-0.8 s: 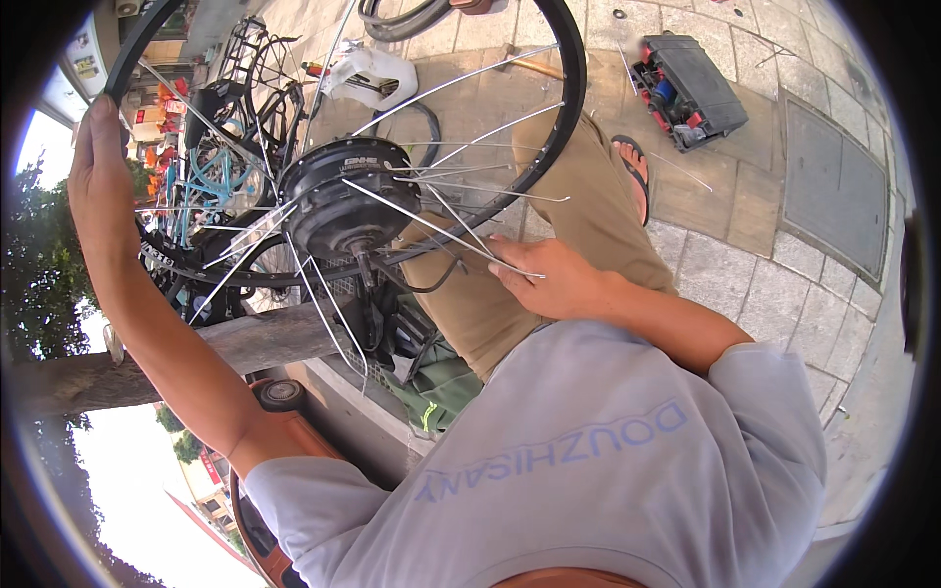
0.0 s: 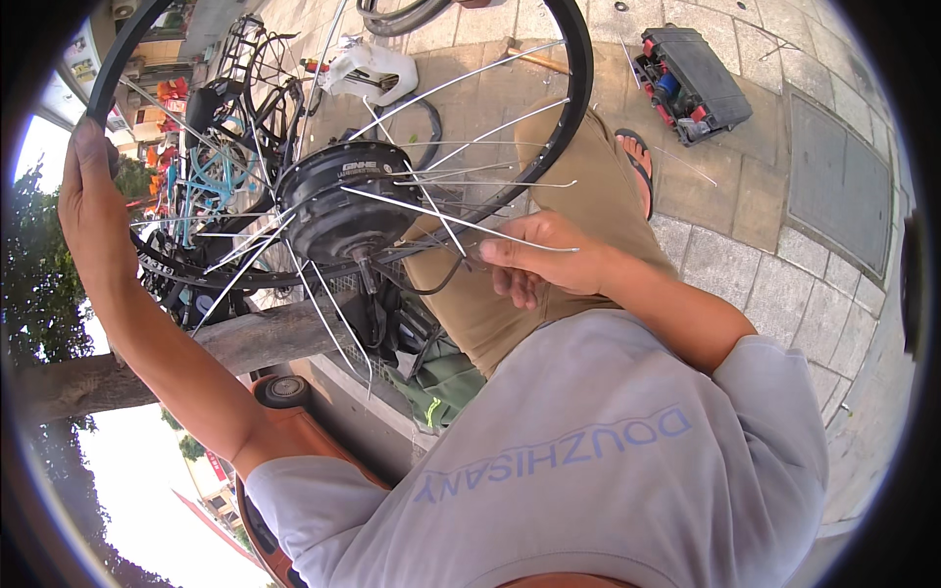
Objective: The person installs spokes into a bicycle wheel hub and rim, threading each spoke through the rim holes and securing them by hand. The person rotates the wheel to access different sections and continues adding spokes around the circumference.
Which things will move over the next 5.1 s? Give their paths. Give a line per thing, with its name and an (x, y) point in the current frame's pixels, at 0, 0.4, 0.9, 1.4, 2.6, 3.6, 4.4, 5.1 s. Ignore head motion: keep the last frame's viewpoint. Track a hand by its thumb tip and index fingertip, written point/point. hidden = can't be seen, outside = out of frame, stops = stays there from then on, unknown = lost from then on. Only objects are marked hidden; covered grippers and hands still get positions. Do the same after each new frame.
black bicycle wheel with hub motor: (348, 203) (350, 206) (352, 216) (347, 228) (354, 223) (350, 219) (352, 206) (354, 217)
silver metal spoke: (416, 179) (415, 178) (419, 191) (381, 145) (395, 156) stops
left hand: (90, 125)/(99, 121) (74, 142)/(83, 142) (71, 155)/(82, 159) (76, 177)/(82, 170) (75, 152)/(84, 155) (81, 147)/(90, 146) (91, 132)/(101, 138) (88, 130)/(97, 134)
right hand: (487, 252)/(490, 273) (554, 24)/(561, 43) (365, 113)/(389, 129) (336, 79)/(352, 96) (353, 105)/(370, 117) (377, 109)/(391, 111) (362, 108)/(379, 108) (367, 110)/(391, 112)

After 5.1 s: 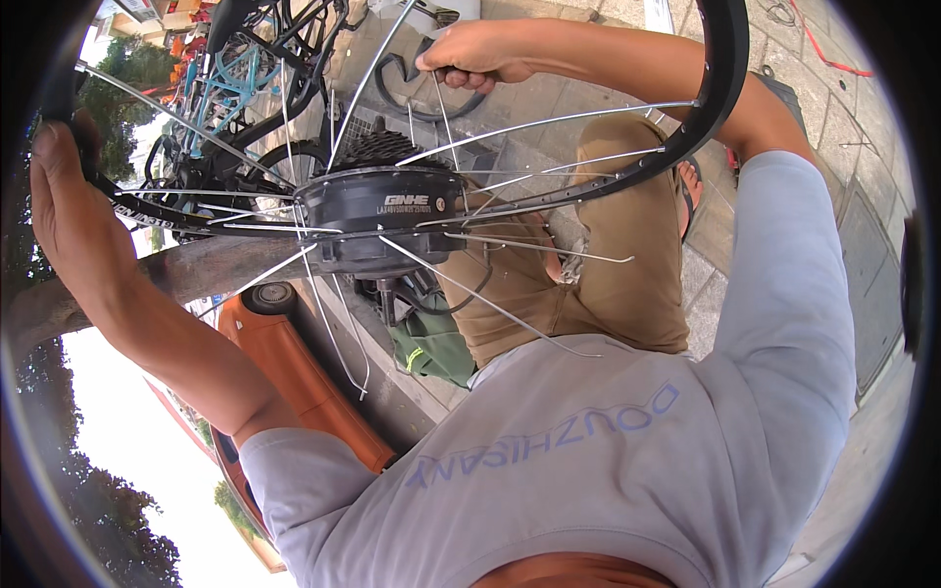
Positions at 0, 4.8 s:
black bicycle wheel with hub motor: (382, 218) (392, 193)
silver metal spoke: (447, 129) (509, 257)
right hand: (419, 69)/(447, 78) (513, 292)/(509, 305)

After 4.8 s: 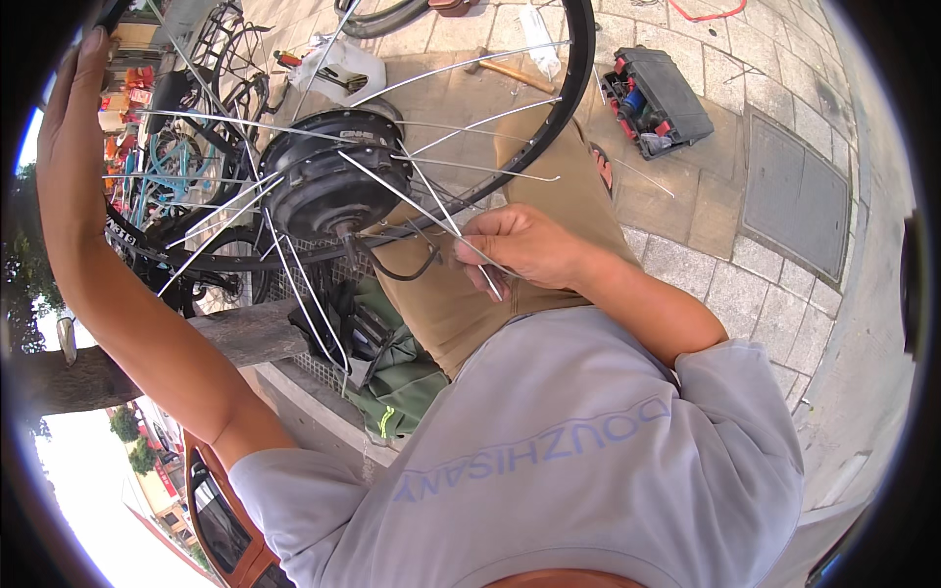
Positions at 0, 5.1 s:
silver metal spoke: (448, 218) (443, 69)
right hand: (461, 248)/(461, 268) outside/(469, 14)

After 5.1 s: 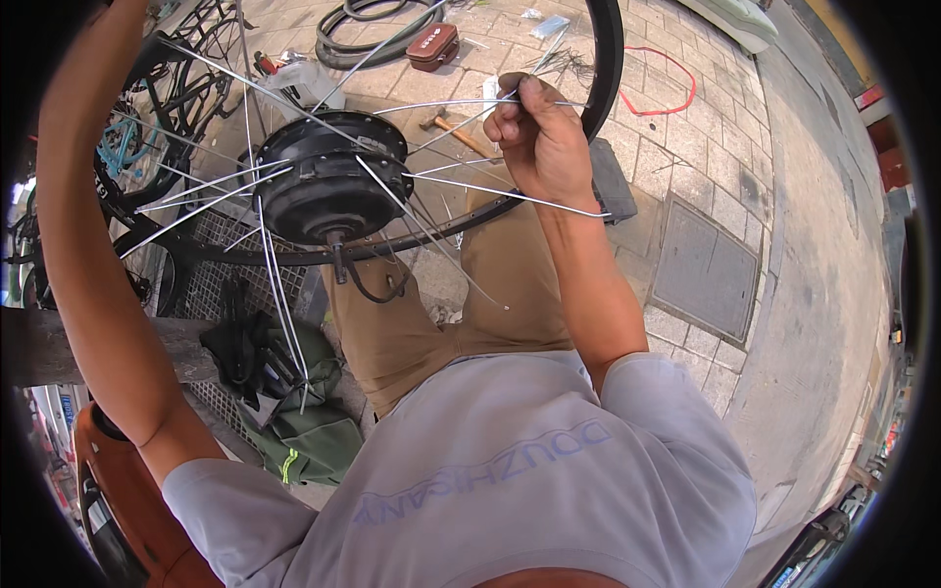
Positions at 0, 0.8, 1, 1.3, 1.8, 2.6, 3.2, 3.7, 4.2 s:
black bicycle wheel with hub motor: hidden (374, 171) (368, 156) (378, 166) (344, 164) (335, 143) (323, 143) (325, 144) (289, 175)
silver metal spoke: (468, 122) (406, 20) (380, 1) (336, 13) outside outside (264, 23) (250, 20) (206, 61)
right hand: (535, 80)/(506, 83) outside outside outside outside unknown

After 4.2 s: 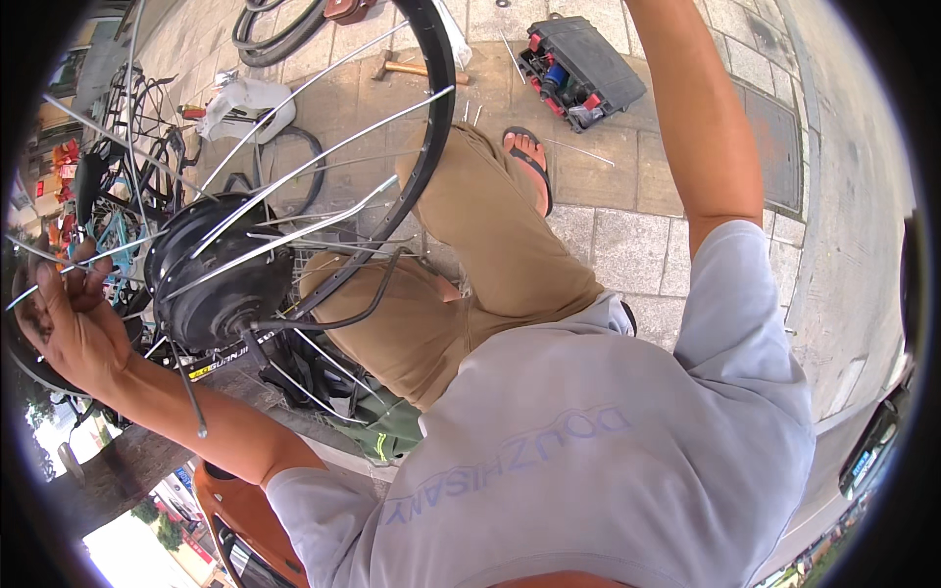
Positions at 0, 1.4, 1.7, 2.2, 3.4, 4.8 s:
black bicycle wheel with hub motor: (221, 272) (203, 342) (204, 383) (205, 344) (196, 338) (206, 273)
silver metal spoke: (91, 259) hidden hidden hidden (62, 228) (76, 179)
silver metal spoke: (584, 151) (538, 141) (489, 168) (483, 157) (52, 367) (32, 239)
left hand: (46, 267)/(37, 247) (28, 334)/(35, 329) unknown

